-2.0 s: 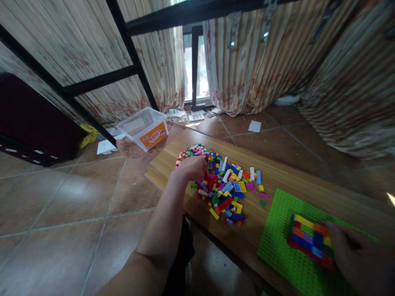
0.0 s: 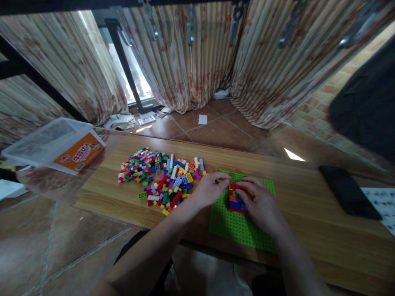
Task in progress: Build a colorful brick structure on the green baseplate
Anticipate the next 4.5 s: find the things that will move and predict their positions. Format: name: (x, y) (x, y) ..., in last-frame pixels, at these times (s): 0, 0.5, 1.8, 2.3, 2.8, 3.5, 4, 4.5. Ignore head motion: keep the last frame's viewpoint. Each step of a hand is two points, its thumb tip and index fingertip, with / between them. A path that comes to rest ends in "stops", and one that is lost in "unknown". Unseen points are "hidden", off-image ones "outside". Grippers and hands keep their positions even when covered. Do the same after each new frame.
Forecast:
small red brick: hidden hidden hidden hidden hidden (192, 175) (206, 175) (230, 188)
left hand: (229, 182)/(233, 181) (233, 185)/(238, 188) (234, 185)/(239, 188) (233, 184)/(238, 188) (204, 168)/(209, 170) (195, 178)/(202, 178) (209, 179)/(213, 181) (229, 185)/(234, 189)
right hand: (238, 189)/(235, 186) (240, 190)/(238, 185) (240, 186)/(237, 186) (240, 186)/(236, 187) (248, 183)/(244, 185) (247, 185)/(247, 187) (250, 184)/(248, 186) (251, 184)/(248, 187)

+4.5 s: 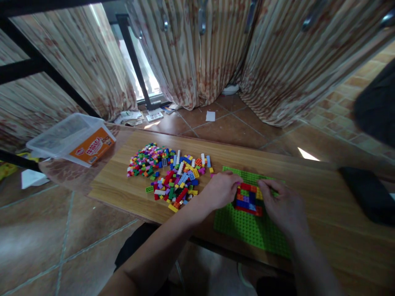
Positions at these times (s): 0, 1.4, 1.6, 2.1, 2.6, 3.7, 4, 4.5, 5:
small green brick: (214, 183) (214, 183) (214, 183) (214, 183) (214, 183) (219, 174) (232, 181) stops
left hand: (237, 183)/(242, 187) (241, 185)/(247, 188) (240, 186)/(247, 188) (241, 187)/(247, 189) (220, 165)/(226, 166) (218, 177)/(222, 180) (229, 182)/(234, 184) (231, 186)/(235, 178) (228, 183)/(235, 178)
right hand: (260, 183)/(257, 185) (252, 183)/(249, 186) (252, 183)/(247, 185) (251, 183)/(246, 186) (253, 190)/(252, 184) (244, 185)/(241, 181) (250, 183)/(248, 181) stops

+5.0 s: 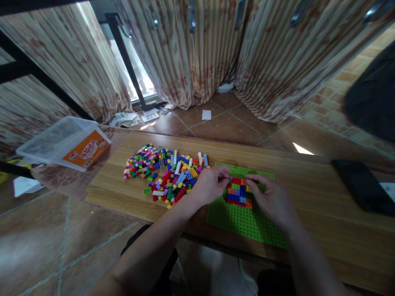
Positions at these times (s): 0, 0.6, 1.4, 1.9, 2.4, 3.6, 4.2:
left hand: (226, 181)/(232, 175) (228, 179)/(232, 174) (229, 177)/(234, 180) (230, 178)/(236, 183) (234, 179)/(236, 182) (203, 161)/(209, 164) (196, 176)/(198, 170)

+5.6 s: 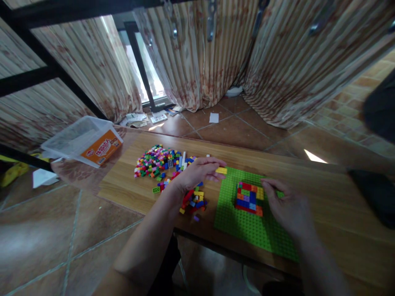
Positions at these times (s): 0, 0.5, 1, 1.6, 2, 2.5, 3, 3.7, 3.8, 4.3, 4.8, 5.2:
wide yellow brick: (222, 170) (213, 192) stops
light blue brick: hidden hidden hidden hidden hidden (206, 168) (246, 181) (251, 193) stops
left hand: (222, 168)/(227, 168) (217, 183)/(220, 184) (197, 186)/(203, 183) (197, 181)/(204, 179) (193, 179)/(202, 177) (208, 175)/(213, 171) (248, 179)/(250, 177) (245, 187)/(241, 177) (246, 189)/(241, 178) (247, 189)/(243, 178) (245, 189)/(244, 180) (251, 188)/(245, 183)
right hand: (264, 184)/(260, 183) (261, 185)/(259, 185) (260, 185)/(256, 185) (261, 186)/(257, 185) (259, 185)/(257, 185) (265, 183)/(262, 182) (249, 190)/(250, 181) (254, 196)/(251, 190) (254, 196)/(251, 190) (268, 186)/(261, 186) (255, 188)/(255, 186) (255, 188)/(254, 187)

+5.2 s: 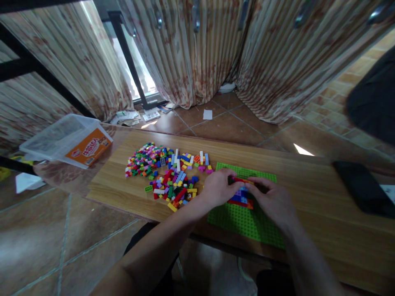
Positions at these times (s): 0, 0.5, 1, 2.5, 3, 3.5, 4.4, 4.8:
dark blue brick: hidden hidden hidden hidden hidden hidden (222, 175) (234, 184)
left hand: (243, 182)/(237, 178) (243, 183)/(237, 180) (243, 183)/(238, 181) (190, 158)/(196, 161) (181, 162)/(187, 154) (183, 164)/(188, 159) (221, 178)/(223, 175) (235, 187)/(235, 184)

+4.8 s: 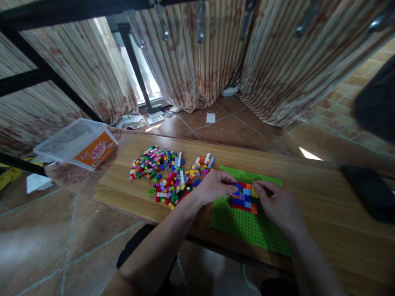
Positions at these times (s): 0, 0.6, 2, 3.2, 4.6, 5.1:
dark blue brick: (238, 188) (233, 189) (206, 194) (206, 194) hidden hidden
yellow and light blue brick piece: hidden hidden hidden (230, 176) (243, 179) (237, 190)
left hand: (238, 191)/(238, 188) (231, 190)/(236, 187) (188, 169)/(192, 168) (228, 181)/(228, 173) (233, 189)/(234, 183) (233, 186)/(231, 182)
right hand: (255, 184)/(251, 185) (255, 184)/(251, 186) (254, 187)/(253, 188) (239, 188)/(242, 174) (247, 178)/(240, 175) (234, 177)/(231, 189)

